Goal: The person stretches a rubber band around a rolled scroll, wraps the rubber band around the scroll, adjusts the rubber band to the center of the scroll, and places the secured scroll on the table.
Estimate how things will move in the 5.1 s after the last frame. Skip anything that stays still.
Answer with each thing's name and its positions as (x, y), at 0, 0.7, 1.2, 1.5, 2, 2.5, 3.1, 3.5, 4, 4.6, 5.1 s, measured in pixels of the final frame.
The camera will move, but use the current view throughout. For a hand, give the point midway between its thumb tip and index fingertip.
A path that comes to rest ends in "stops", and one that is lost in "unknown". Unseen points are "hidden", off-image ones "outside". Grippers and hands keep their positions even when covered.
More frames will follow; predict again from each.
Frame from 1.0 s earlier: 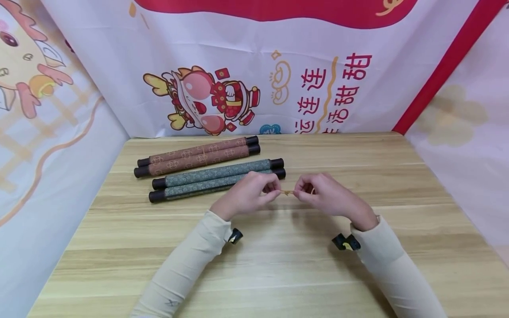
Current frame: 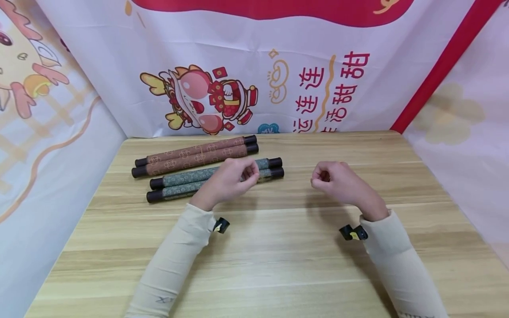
yellow rubber band: (285, 180) (280, 191) (281, 201) (281, 200) (282, 191) (281, 196) (276, 195) (276, 195) (279, 194) (287, 179) (287, 182)
left hand: (254, 177) (271, 190) (279, 197) (276, 194) (265, 189) (266, 190) (266, 190) (271, 190) (277, 190) (279, 194) (264, 185)
right hand: (311, 182) (288, 191) (279, 198) (284, 197) (293, 189) (292, 191) (282, 199) (274, 199) (271, 185) (276, 174) (276, 182)

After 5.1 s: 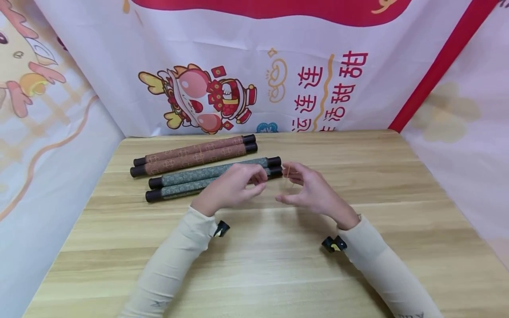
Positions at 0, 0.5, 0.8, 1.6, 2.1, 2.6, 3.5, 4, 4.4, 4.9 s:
green patterned scroll: (213, 178) (213, 178) (212, 181) (212, 180) (213, 184) (219, 191) (225, 199) (225, 202) (224, 205) (221, 205)
yellow rubber band: (286, 181) (291, 189) (294, 196) (295, 193) (300, 185) (293, 181) (260, 195) (260, 195) (264, 196) (275, 194)
left hand: (263, 184) (228, 170) (225, 173) (227, 176) (224, 180) (227, 190) (234, 197) (236, 199) (238, 204) (235, 204)
right hand: (275, 181) (279, 190) (281, 195) (283, 193) (285, 184) (281, 184) (273, 188) (271, 183) (262, 199) (272, 197)

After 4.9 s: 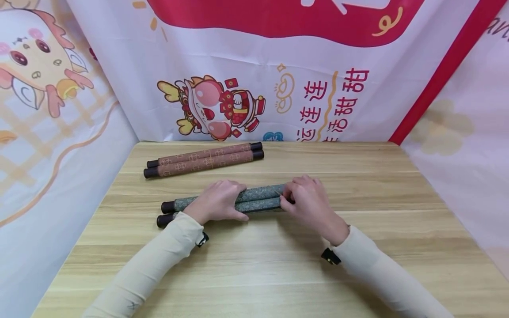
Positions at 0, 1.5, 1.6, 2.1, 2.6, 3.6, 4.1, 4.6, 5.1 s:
green patterned scroll: (233, 203) (232, 203) (232, 202) (224, 190) (219, 180) (229, 187) (227, 194) (241, 201) (238, 198)
yellow rubber band: (282, 196) (273, 188) (273, 189) (273, 190) (275, 182) (275, 188) (274, 180) (275, 194) (269, 194)
left hand: (244, 206) (274, 196) (276, 192) (266, 177) (262, 163) (276, 173) (272, 172) (283, 184) (277, 176)
right hand: (280, 199) (272, 185) (271, 187) (270, 209) (283, 214) (279, 214) (304, 203) (292, 215) (306, 181)

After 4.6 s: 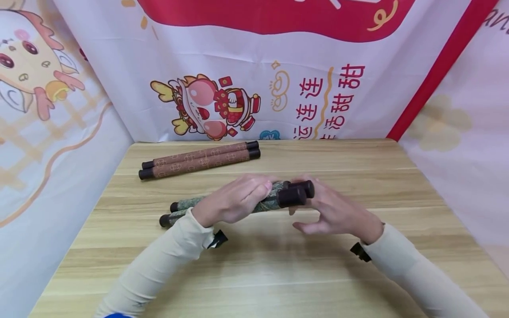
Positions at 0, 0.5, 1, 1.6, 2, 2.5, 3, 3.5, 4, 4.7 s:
yellow rubber band: (269, 194) (252, 199) (263, 212) (264, 201) (261, 199) (260, 199) (255, 200) (254, 199) (253, 199) hidden
left hand: (277, 184) (271, 176) (276, 186) (279, 199) (270, 197) (274, 201) (270, 197) (283, 198) (258, 203) (284, 193)
right hand: (287, 215) (301, 181) (277, 189) (283, 181) (284, 179) stops

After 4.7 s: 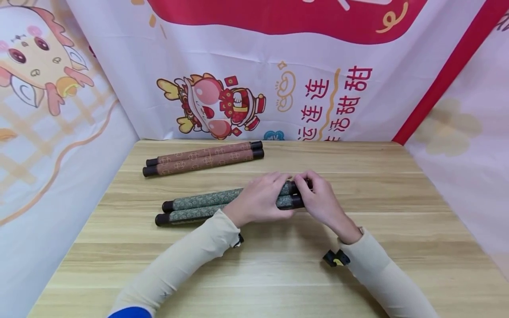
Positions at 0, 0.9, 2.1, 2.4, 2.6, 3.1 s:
green patterned scroll: (234, 201) (235, 200) (237, 200) (238, 199) (237, 199) (223, 189)
left hand: (288, 194) (246, 204) (238, 200) (237, 200) (237, 200) (226, 188)

